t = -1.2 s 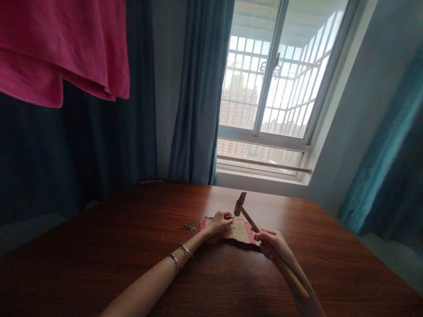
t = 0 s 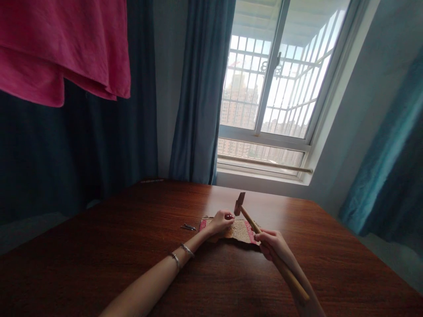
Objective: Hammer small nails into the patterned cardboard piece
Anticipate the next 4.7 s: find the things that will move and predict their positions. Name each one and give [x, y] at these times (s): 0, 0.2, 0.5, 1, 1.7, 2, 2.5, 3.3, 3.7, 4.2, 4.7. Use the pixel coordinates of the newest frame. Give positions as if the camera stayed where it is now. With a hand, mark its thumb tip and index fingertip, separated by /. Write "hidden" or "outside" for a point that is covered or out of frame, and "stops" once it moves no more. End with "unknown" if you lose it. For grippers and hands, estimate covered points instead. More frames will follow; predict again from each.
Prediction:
wooden-handled hammer: [260, 234] [260, 234] [260, 235] [260, 235] [261, 234] [261, 234] [261, 235] [260, 235] [261, 235] [271, 237] [271, 241]
right hand: [257, 237]/[258, 240] [257, 236]/[258, 240] [257, 237]/[257, 240] [257, 236]/[257, 240] [257, 236]/[258, 241] [257, 236]/[258, 240] [256, 236]/[257, 241] [257, 236]/[257, 240] [258, 235]/[258, 240] [267, 234]/[264, 235] [268, 239]/[265, 237]

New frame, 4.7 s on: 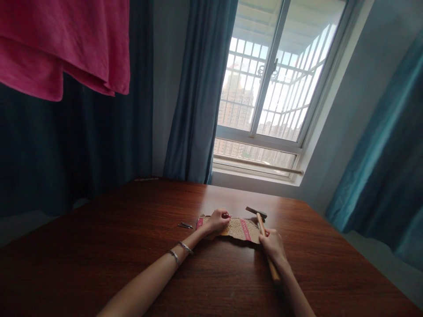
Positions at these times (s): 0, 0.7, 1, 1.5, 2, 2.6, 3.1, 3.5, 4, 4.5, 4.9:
small metal nail: hidden hidden hidden hidden hidden hidden [175, 232] [192, 225] [231, 231] [235, 235] [235, 234]
left hand: [229, 218]/[230, 219] [229, 219]/[230, 219] [229, 219]/[230, 219] [234, 221]/[233, 207] [217, 214]/[216, 218] [186, 225]/[177, 230] [179, 229]/[177, 227] [191, 224]/[188, 226] [233, 232]/[231, 235] [238, 234]/[236, 236] [238, 234]/[236, 236]
right hand: [262, 235]/[259, 234] [262, 238]/[260, 235] [263, 239]/[261, 236] [263, 231]/[266, 224] [264, 230]/[261, 225] [261, 231]/[258, 228] [260, 232]/[258, 229] [259, 231]/[257, 227] [240, 233]/[235, 230] [238, 236]/[234, 233] [237, 237]/[233, 233]

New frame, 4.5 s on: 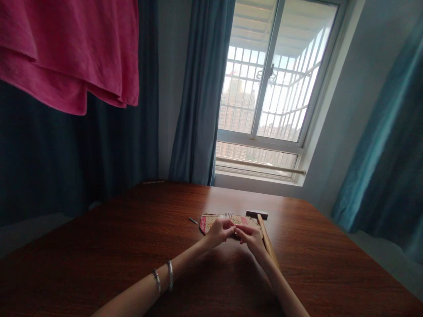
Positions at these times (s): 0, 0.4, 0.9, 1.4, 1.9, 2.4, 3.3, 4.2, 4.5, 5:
wooden-handled hammer: [266, 240] [266, 240] [266, 240] [266, 240] [266, 240] [266, 240] [265, 235] [266, 226] [258, 225] [252, 226]
small metal nail: [235, 229] [235, 228] [240, 217] [234, 215] stops
left hand: [237, 228]/[236, 231] [237, 228]/[236, 231] [219, 202]/[221, 205] [228, 206]/[228, 207] [230, 212]/[230, 210] [233, 216]/[232, 214] stops
right hand: [237, 230]/[233, 227] [236, 231]/[233, 228] [243, 217]/[242, 215] [235, 213]/[234, 212] [234, 214]/[233, 213] [234, 216]/[232, 217] [255, 214]/[253, 213] [262, 219]/[260, 225] [252, 218]/[253, 225] [246, 222]/[248, 230]

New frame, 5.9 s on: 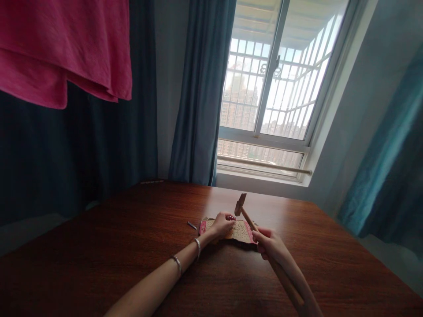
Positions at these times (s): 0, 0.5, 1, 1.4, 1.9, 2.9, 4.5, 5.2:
wooden-handled hammer: [258, 235] [258, 236] [258, 236] [259, 235] [272, 237] [274, 243] stops
small metal nail: hidden hidden hidden hidden hidden [192, 226] hidden [241, 218]
left hand: [234, 221]/[236, 221] [234, 221]/[236, 220] [234, 221]/[236, 221] [234, 222]/[236, 221] [235, 222]/[235, 218] [199, 221]/[195, 217] unknown
right hand: [252, 231]/[254, 240] [252, 232]/[253, 239] [251, 233]/[253, 240] [252, 232]/[253, 239] [268, 234]/[266, 231] [271, 240]/[269, 236] [275, 236]/[276, 236] [251, 228]/[246, 225]

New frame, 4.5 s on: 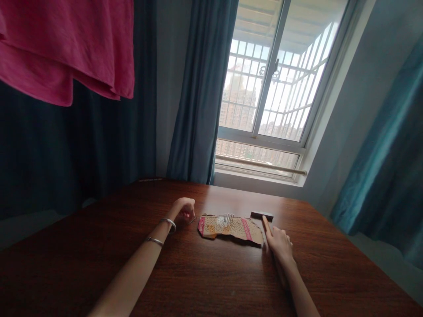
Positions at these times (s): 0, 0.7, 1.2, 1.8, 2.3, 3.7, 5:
small metal nail: hidden [238, 214] [246, 220] [250, 219] [238, 217] [236, 219] [234, 219]
right hand: [270, 232]/[272, 232] [248, 223]/[243, 221] [248, 223]/[245, 221] [252, 219]/[251, 220] [238, 215]/[237, 215] [237, 220]/[234, 221] [264, 227]/[264, 231]

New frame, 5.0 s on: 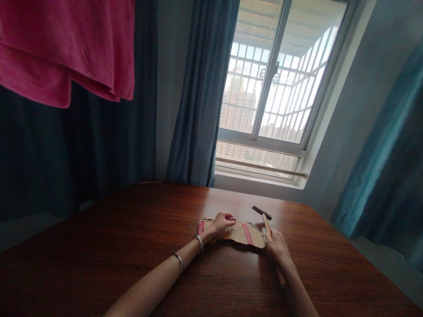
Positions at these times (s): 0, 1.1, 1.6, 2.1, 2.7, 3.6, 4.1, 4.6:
wooden-handled hammer: [272, 238] [262, 234] [262, 236] [262, 236] [262, 236] [269, 242] stops
left hand: [235, 222]/[236, 221] [235, 223]/[236, 223] [234, 224]/[236, 223] [234, 224]/[235, 223] [234, 224]/[236, 223] [221, 214]/[222, 211] [205, 218]/[197, 215] unknown

